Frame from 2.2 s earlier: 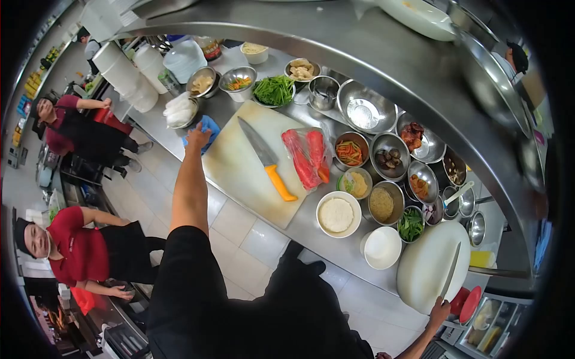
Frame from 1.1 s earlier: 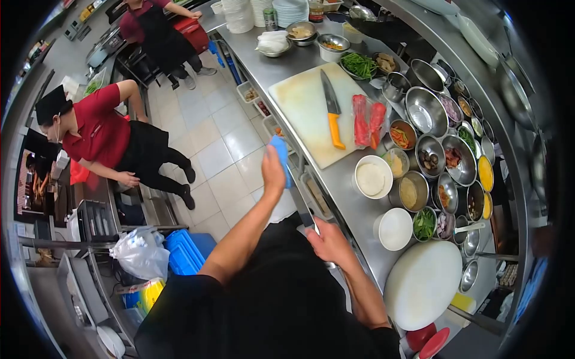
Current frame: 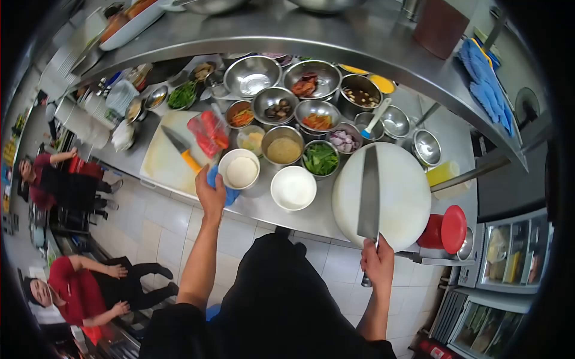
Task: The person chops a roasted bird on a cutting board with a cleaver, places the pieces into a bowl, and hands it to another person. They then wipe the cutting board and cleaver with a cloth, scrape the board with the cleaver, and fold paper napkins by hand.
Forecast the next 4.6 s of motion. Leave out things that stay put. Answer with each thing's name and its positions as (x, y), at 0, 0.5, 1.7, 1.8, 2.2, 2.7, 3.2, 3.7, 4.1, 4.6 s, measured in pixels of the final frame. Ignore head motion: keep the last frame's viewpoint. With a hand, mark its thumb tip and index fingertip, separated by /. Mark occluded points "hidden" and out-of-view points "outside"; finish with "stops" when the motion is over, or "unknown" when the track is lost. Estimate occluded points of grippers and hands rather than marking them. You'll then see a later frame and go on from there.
steel cleaver: (369, 205) (385, 219) (361, 158) (376, 185) (423, 243) (437, 242) (421, 238) (406, 234) (406, 237) (401, 198)
roasted bird: (305, 86) hidden (339, 111) (348, 133) (386, 199) (368, 196) (383, 209) (379, 207) (378, 207) (381, 200)
left hand: (219, 170)/(209, 160) (306, 79)/(302, 76) (354, 127)/(352, 123) (366, 163)/(366, 159) (410, 233)/(411, 224) (365, 182)/(375, 165) (383, 211)/(395, 199) (374, 208)/(380, 197) stops
right hand: (366, 238)/(362, 239) (382, 239)/(377, 237) (370, 164)/(371, 174) (386, 199)/(385, 207) (431, 257)/(430, 263) (436, 266)/(431, 267) (420, 262)/(414, 267) (405, 257)/(401, 263) (406, 259)/(401, 264) (398, 212)/(394, 219)

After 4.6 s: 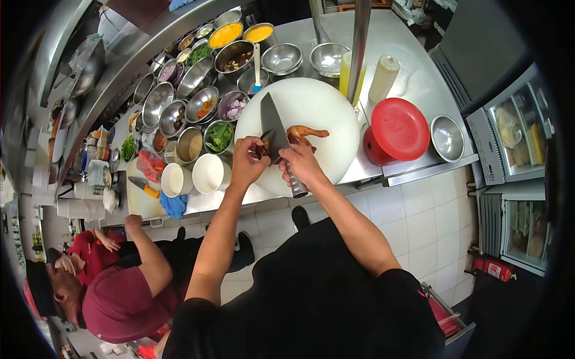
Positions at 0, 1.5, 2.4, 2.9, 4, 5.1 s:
steel cleaver: (276, 133) (280, 169) (244, 151) (252, 166) (349, 151) (368, 173)
roasted bird: (295, 141) (291, 147) (281, 149) (279, 148) (288, 145) (295, 146)
roasted wing piece: hidden hidden (249, 156) (244, 154) (254, 125) (254, 126)
left hand: (265, 155)/(261, 142) (254, 156)/(246, 132) (249, 165)/(228, 145) (246, 161)/(225, 140) (259, 136)/(255, 125) (312, 143)/(298, 133)
right hand: (282, 148)/(282, 158) (289, 193)/(289, 202) (251, 191)/(255, 172) (258, 191)/(264, 183) (358, 176)/(353, 182) (382, 200)/(382, 207)

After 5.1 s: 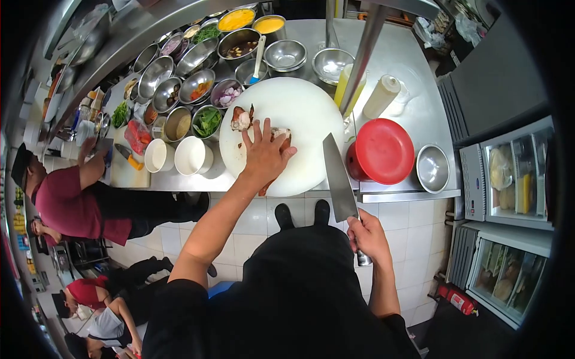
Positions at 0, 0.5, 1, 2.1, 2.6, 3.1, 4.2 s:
steel cleaver: (341, 188) (342, 187) (319, 175) (277, 175) (280, 171) (264, 161) (324, 172)
roasted leg piece: hidden hidden hidden (254, 156) (251, 156) (244, 152) (233, 142)
left hand: (293, 147)/(283, 134) (293, 151)/(282, 134) (284, 170)/(259, 133) (261, 157)/(249, 138) (249, 154)/(244, 144) (233, 150)/(230, 139) (282, 156)/(262, 119)
right hand: (350, 217)/(348, 224) (352, 216)/(347, 221) (330, 210)/(328, 216) (288, 197)/(288, 207) (288, 203)/(291, 203) (268, 194)/(274, 192) (331, 195)/(327, 203)

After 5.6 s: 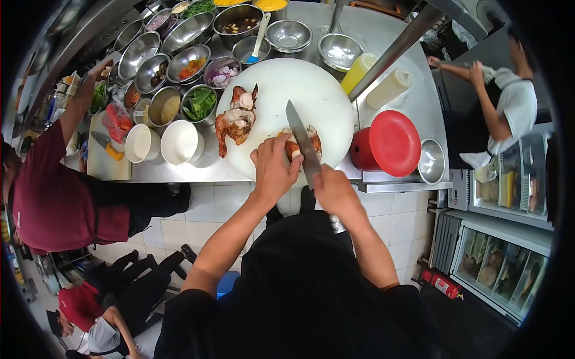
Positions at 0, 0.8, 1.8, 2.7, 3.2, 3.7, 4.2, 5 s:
steel cleaver: (305, 151) (318, 155) (318, 153) (345, 154) (340, 151) (343, 153) (317, 145) (308, 151)
roasted bird: (301, 144) (325, 142) (325, 142) (322, 146) stops
slice of roasted breast meat: hidden (281, 149) (289, 141) (301, 140) (305, 140) (306, 143) (289, 138) (287, 151)
left hand: (290, 155)/(285, 133) (291, 171)/(282, 150) (299, 170)/(297, 148) (329, 165)/(311, 141) (332, 170)/(310, 140) (325, 167)/(307, 137) (286, 144)/(282, 133) (290, 156)/(283, 143)
right hand: (318, 174)/(321, 175) (330, 173)/(332, 177) (330, 173)/(332, 176) (351, 175)/(352, 181) (345, 176)/(348, 180) (351, 174)/(352, 179) (328, 173)/(330, 178) (319, 178)/(322, 180)

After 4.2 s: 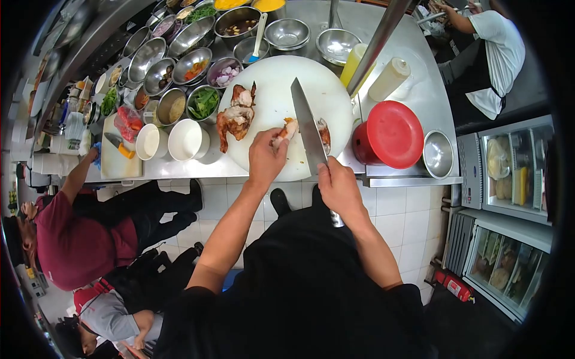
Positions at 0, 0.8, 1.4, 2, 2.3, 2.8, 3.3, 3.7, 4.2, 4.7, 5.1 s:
steel cleaver: (310, 136) (302, 143) (292, 119) (303, 167) (299, 138) (298, 138) (342, 145) (343, 146) (345, 146) (347, 147) (340, 146)
slice of roasted breast meat: (286, 132) (284, 144) (282, 152) (283, 150) (285, 148) (283, 148) (297, 140) (296, 138) (289, 111) stops
left hand: (282, 137)/(278, 127) (287, 149)/(279, 136) (286, 152)/(286, 141) (284, 151)/(282, 141) (284, 152)/(279, 142) (285, 154)/(276, 139) (301, 147)/(301, 128) (296, 137)/(299, 122) (289, 114)/(294, 102) (317, 152)/(305, 131) (319, 147)/(312, 129)
right hand: (321, 164)/(325, 169) (314, 169)/(318, 172) (305, 150)/(309, 154) (317, 191)/(322, 194) (312, 176)/(318, 180) (309, 163)/(315, 169) (348, 166)/(350, 169) (348, 165)/(351, 173) (350, 167)/(352, 172) (352, 165)/(354, 173) (346, 164)/(352, 174)

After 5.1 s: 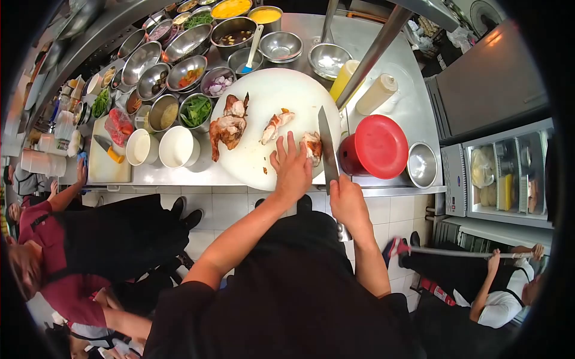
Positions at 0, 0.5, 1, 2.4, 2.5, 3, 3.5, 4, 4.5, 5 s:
steel cleaver: (329, 157) (321, 137) (319, 162) (334, 173) (333, 174) (336, 144) (299, 130) (325, 160) (334, 189) (302, 183)
roasted bird: (311, 147) (304, 146) (301, 148) (301, 148) (301, 148) (301, 148) (301, 148) (301, 148) (306, 146) (302, 139)
slice of roasted breast meat: (277, 126) (277, 126) (277, 126) (283, 128) (288, 129) (280, 133) (280, 133) (280, 133) (290, 131) hidden
left hand: (308, 158)/(302, 141) (296, 155)/(290, 144) (337, 109)/(333, 77) (291, 130)/(287, 112) (295, 129)/(289, 112) (138, 109)/(129, 102) (108, 102)/(107, 104) (193, 136)/(199, 116) (301, 139)/(298, 113) (311, 141)/(304, 123)
right hand: (335, 175)/(340, 184) (333, 177)/(338, 179) (333, 180)/(334, 179) (346, 188)/(343, 193) (342, 189)/(340, 195) (341, 179)/(337, 177) (301, 170)/(301, 177) (329, 187)/(322, 198) (340, 213)/(335, 217) (310, 196)/(308, 201)

